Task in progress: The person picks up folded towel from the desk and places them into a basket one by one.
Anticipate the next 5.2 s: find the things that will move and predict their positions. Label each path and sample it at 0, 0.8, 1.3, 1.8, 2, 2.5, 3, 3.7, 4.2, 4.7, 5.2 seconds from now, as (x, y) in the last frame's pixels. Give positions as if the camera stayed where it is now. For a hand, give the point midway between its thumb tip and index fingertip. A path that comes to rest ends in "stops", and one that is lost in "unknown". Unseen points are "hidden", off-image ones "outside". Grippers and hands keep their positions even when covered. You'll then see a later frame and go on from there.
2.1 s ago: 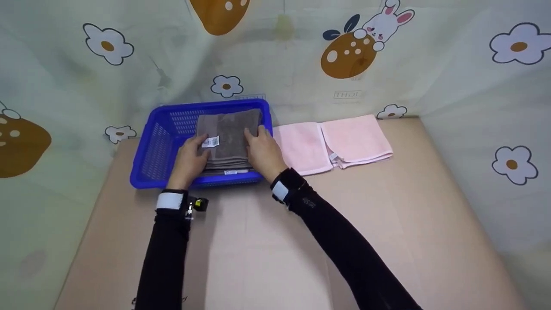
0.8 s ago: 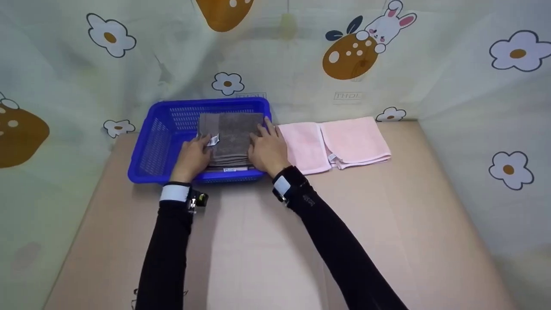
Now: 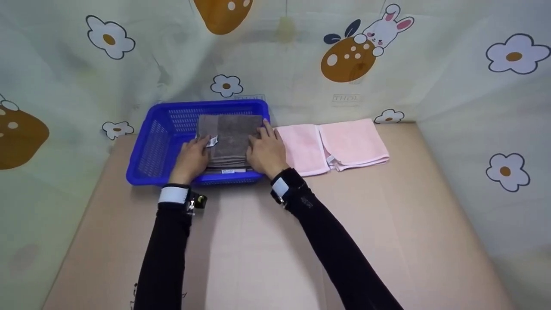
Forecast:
folded pink towel: (300, 150) (300, 150) (300, 150) (296, 150) (296, 150) (294, 154) (293, 166) (294, 176) (296, 211) (296, 213) (297, 215)
left hand: (205, 144) (215, 137) (277, 183) (280, 192) (276, 190) (274, 190) (275, 196) (275, 201) (274, 232) (263, 201) (269, 212)
right hand: (246, 143) (248, 134) (297, 143) (312, 164) (312, 164) (311, 170) (311, 181) (311, 189) (317, 226) (318, 199) (312, 204)

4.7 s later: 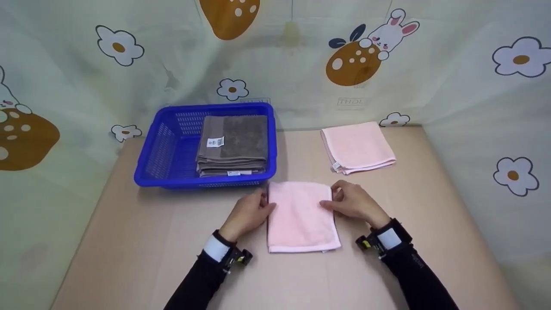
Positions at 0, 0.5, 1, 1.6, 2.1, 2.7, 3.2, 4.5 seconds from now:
folded pink towel: (301, 216) (302, 218) (302, 216) (303, 215) (303, 211) (277, 172) (240, 144) (235, 137)
left hand: (268, 203) (274, 214) (277, 204) (280, 208) (279, 199) (249, 161) (205, 127) (210, 136)
right hand: (323, 202) (317, 207) (315, 205) (317, 204) (317, 198) (296, 163) (262, 132) (252, 130)

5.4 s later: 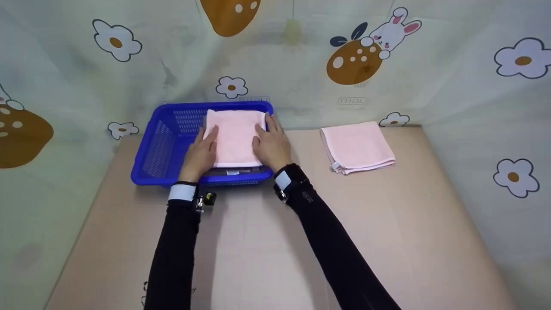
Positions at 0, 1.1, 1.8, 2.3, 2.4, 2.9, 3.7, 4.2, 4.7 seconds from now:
folded pink towel: (358, 147) (358, 147) (358, 147) (358, 147) (354, 146) (353, 148) (328, 161) (307, 177) (304, 190)
left hand: (211, 136) (211, 135) (241, 161) (261, 215) (261, 219) (261, 224) (261, 220) (262, 204) (264, 205)
right hand: (252, 132) (252, 131) (287, 122) (367, 141) (373, 147) (372, 150) (344, 166) (327, 182) (326, 195)

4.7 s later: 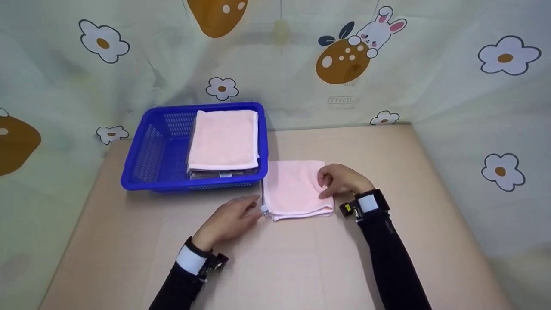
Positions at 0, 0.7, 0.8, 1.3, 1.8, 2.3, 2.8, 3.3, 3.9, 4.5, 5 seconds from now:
folded pink towel: (296, 189) (293, 198) (293, 198) (298, 198) (303, 202) (308, 195) (315, 195) (311, 179) (280, 148) (233, 132) (227, 135)
left hand: (257, 206) (264, 203) (265, 205) (270, 203) (269, 203) (279, 195) (283, 197) (277, 179) (242, 146) (201, 131) (194, 135)
right hand: (319, 194) (313, 187) (314, 185) (313, 194) (323, 189) (329, 185) (333, 183) (329, 167) (305, 138) (261, 122) (249, 127)

